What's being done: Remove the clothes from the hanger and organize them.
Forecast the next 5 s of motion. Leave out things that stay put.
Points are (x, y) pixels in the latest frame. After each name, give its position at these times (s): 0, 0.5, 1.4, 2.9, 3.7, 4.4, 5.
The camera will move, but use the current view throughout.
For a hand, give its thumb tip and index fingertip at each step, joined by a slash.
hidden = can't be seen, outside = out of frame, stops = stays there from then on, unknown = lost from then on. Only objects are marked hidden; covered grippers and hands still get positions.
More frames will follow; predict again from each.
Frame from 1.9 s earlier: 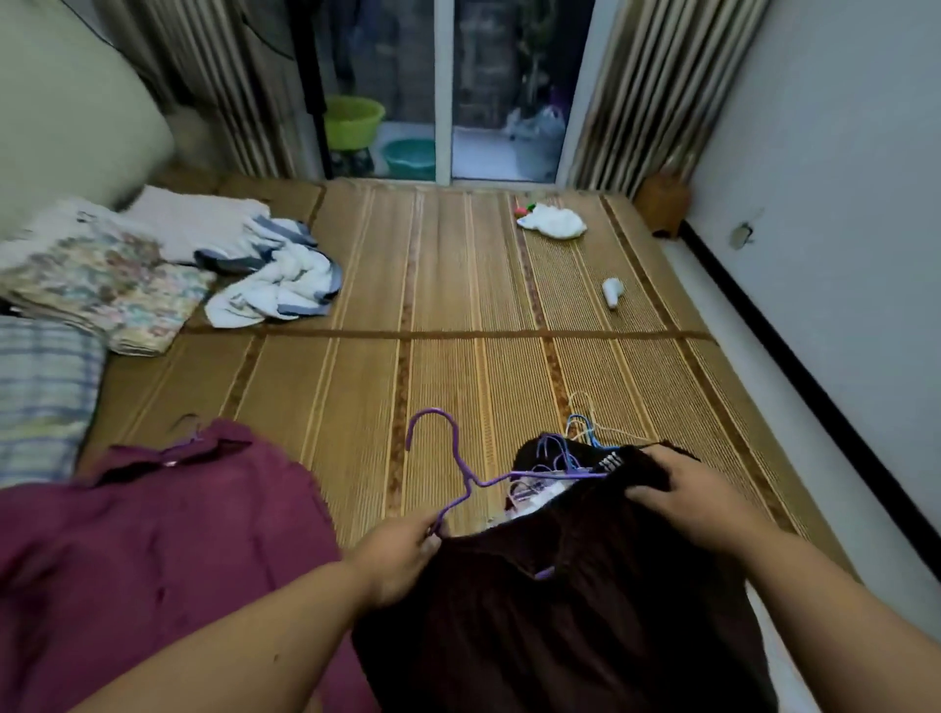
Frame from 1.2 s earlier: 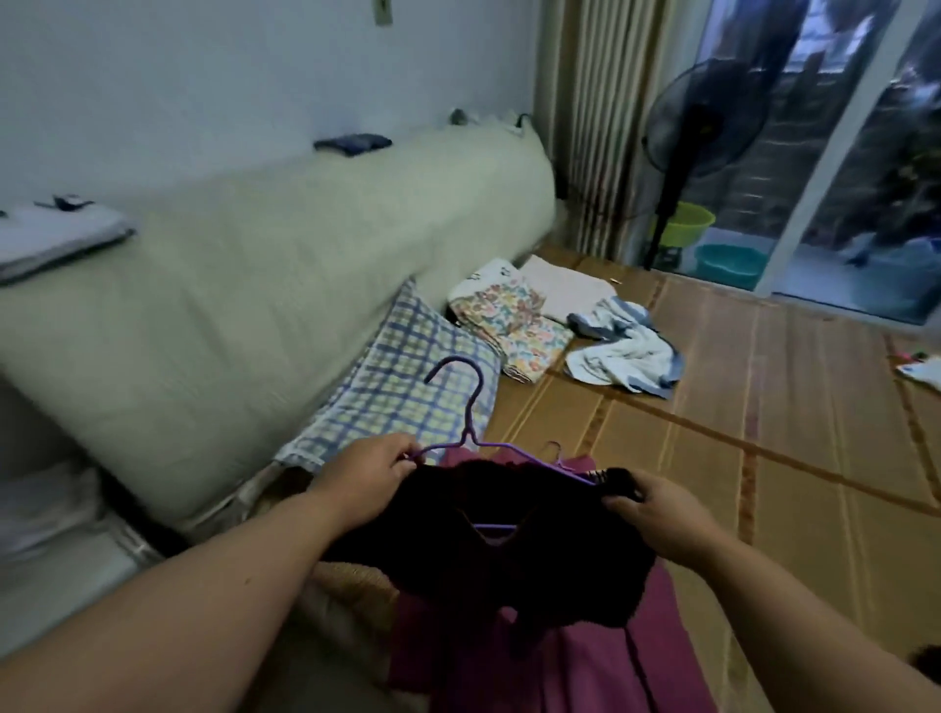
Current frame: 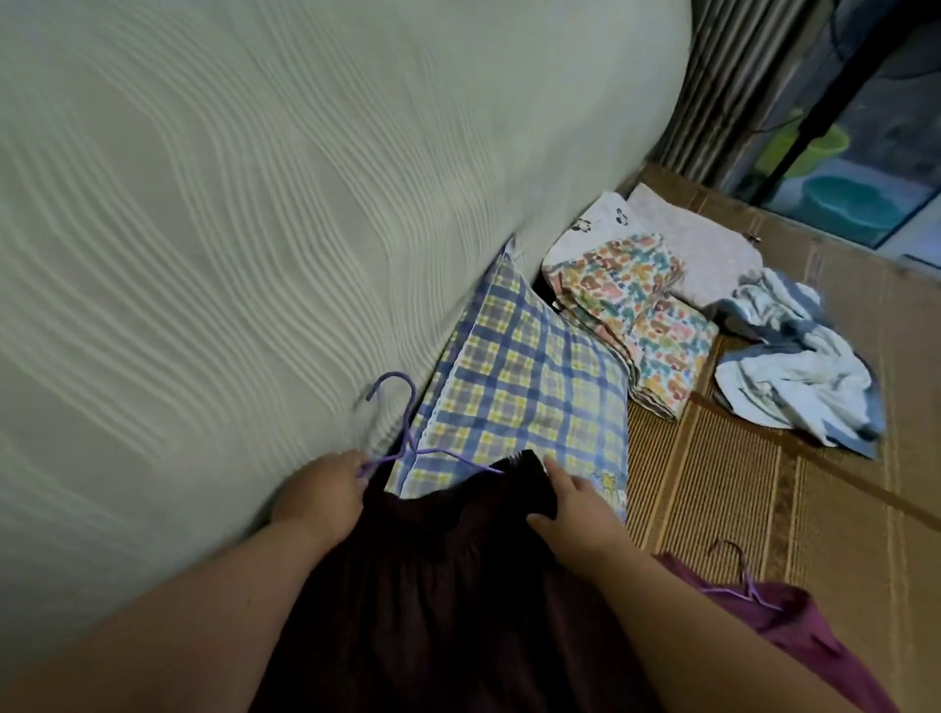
dark maroon garment on purple hanger: (448, 610) (490, 628) stops
left hand: (365, 479)/(366, 470) (526, 548)/(528, 478) unknown
right hand: (527, 509)/(547, 448) (645, 589)/(647, 508) unknown

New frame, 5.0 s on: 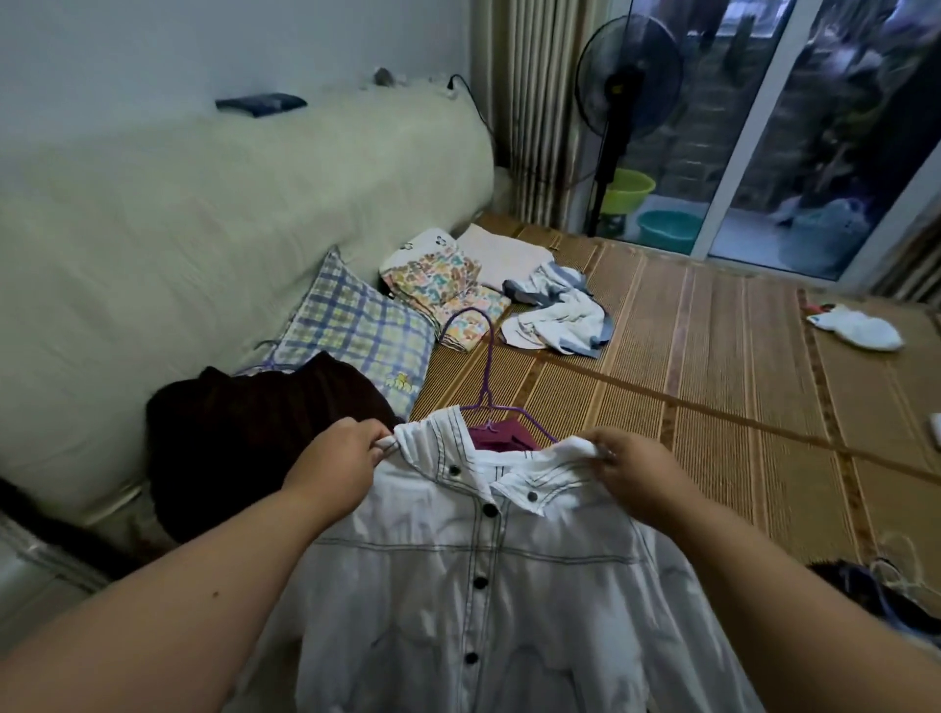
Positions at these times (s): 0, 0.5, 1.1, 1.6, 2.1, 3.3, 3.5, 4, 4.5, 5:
white button-up shirt on purple hanger: (479, 588) (459, 491) (464, 505) (766, 630) stops
left hand: (383, 444)/(389, 445) (395, 392)/(394, 397) (443, 422)/(435, 410) (562, 438)/(574, 409) outside outside/(820, 668) (818, 693)/(796, 685) (920, 677)/(920, 671) outside outside
right hand: (582, 463)/(571, 447) (534, 406)/(533, 406) (515, 443)/(523, 416) (605, 460)/(611, 421) outside outside outside outside outside outside

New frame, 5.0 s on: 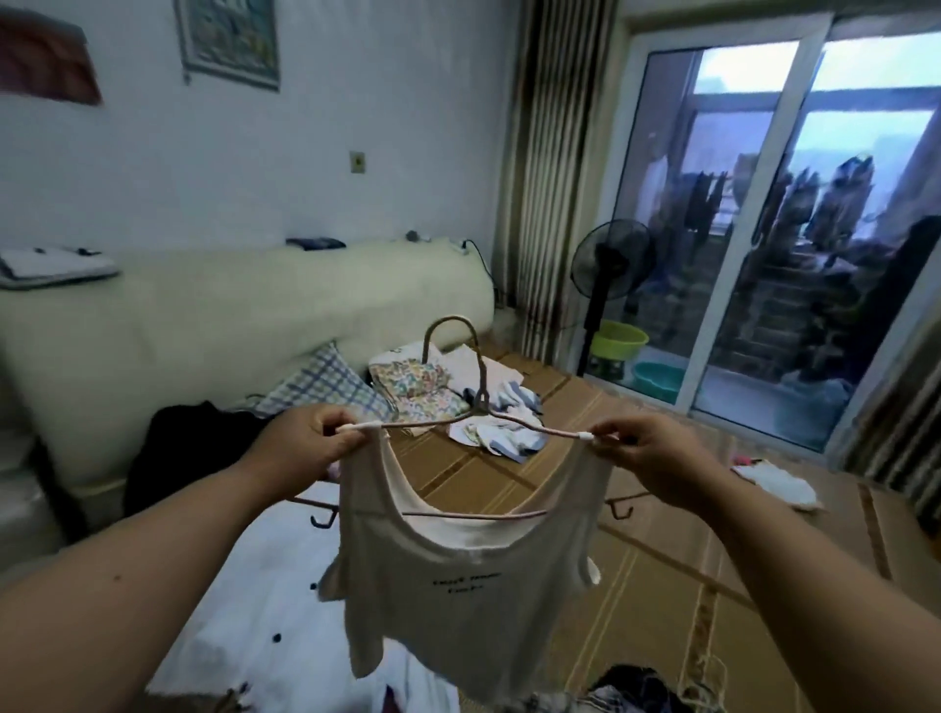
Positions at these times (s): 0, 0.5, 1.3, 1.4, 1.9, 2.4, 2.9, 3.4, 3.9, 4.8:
white lettered tank top on pink hanger: (468, 581) (111, 543) (150, 442) (165, 431) (212, 436) (230, 447) (218, 459) stops
left hand: (368, 433)/(365, 444) (36, 399)/(47, 400) (98, 366)/(102, 367) (113, 361)/(121, 364) (185, 369)/(190, 371) (230, 388)/(235, 377) (267, 381)/(290, 373) (250, 515)/(291, 507) (337, 699)/(394, 679) outside
right hand: (594, 444)/(577, 437) (248, 398)/(250, 394) (224, 372)/(227, 376) (233, 366)/(234, 370) (268, 374)/(272, 381) (266, 394)/(284, 377) (284, 395)/(305, 385) (227, 578)/(281, 569) outside outside

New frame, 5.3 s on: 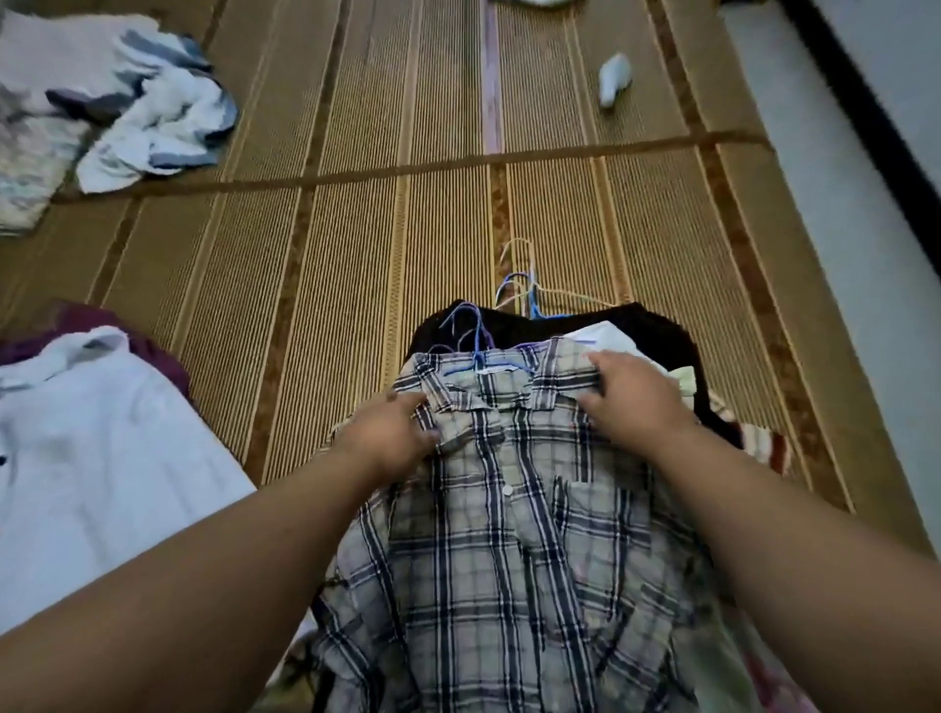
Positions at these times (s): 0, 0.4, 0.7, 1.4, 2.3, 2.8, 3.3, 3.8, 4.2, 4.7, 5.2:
plaid shirt on blue hanger: (507, 537) (518, 527) (512, 528) outside hidden outside outside outside outside outside outside
left hand: (436, 427)/(421, 388) (425, 410)/(400, 387) (390, 401)/(378, 378) unknown
right hand: (574, 390)/(585, 353) (569, 402)/(583, 352) (610, 425)/(612, 354) unknown

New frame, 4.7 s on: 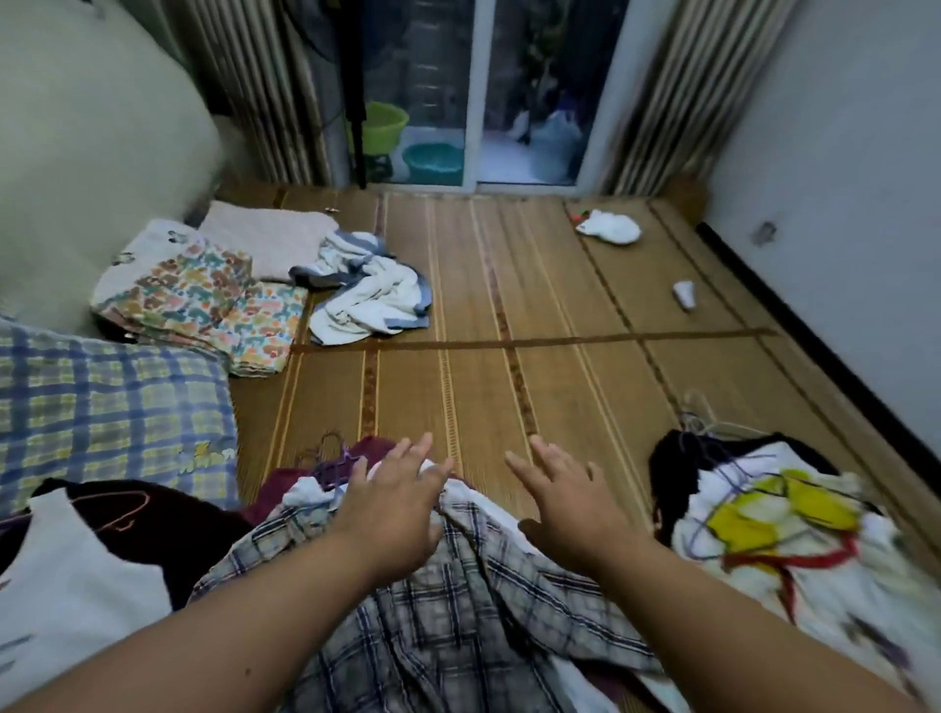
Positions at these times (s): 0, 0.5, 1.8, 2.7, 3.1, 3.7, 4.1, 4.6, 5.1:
red-trimmed printed camisole on purple hanger: (838, 610) (838, 610) (864, 636) outside outside outside hidden outside outside
left hand: (445, 514)/(453, 441) (880, 682)/(877, 583) (771, 547)/(732, 510) (820, 495)/(819, 505) (929, 517)/outside unknown
right hand: (518, 511)/(506, 441) outside (868, 531)/(852, 507) outside outside (880, 552)/(895, 560) outside outside outside

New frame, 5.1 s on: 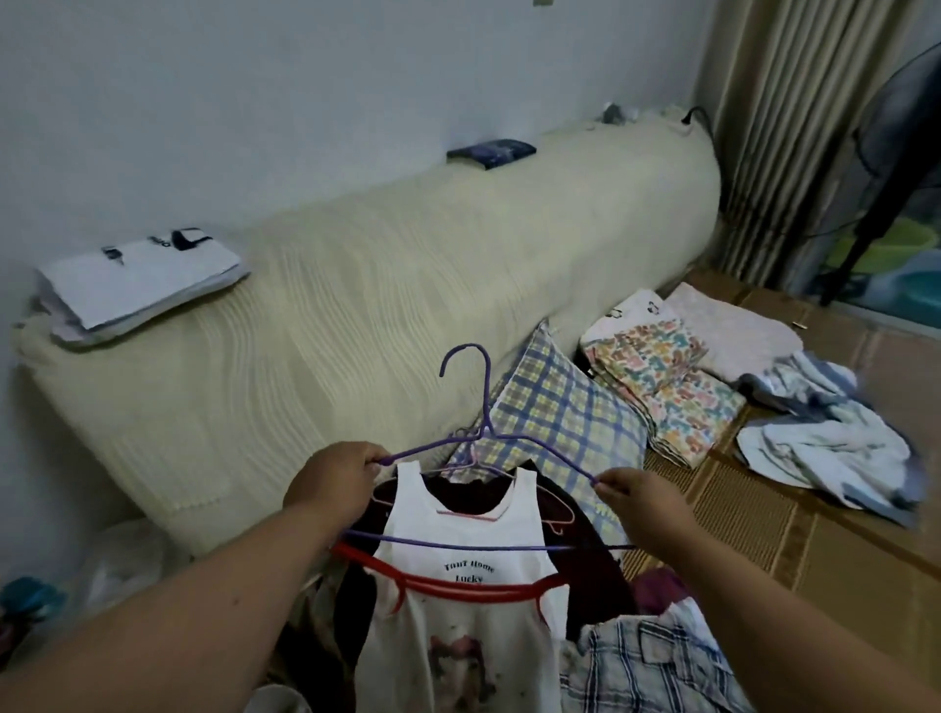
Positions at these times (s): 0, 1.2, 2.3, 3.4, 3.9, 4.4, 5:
red-trimmed printed camisole on purple hanger: (459, 654) (482, 532) hidden hidden hidden hidden hidden
left hand: (373, 458)/(388, 453) (543, 457)/(559, 421) unknown
right hand: (596, 480)/(592, 484) (613, 503)/(633, 452) unknown

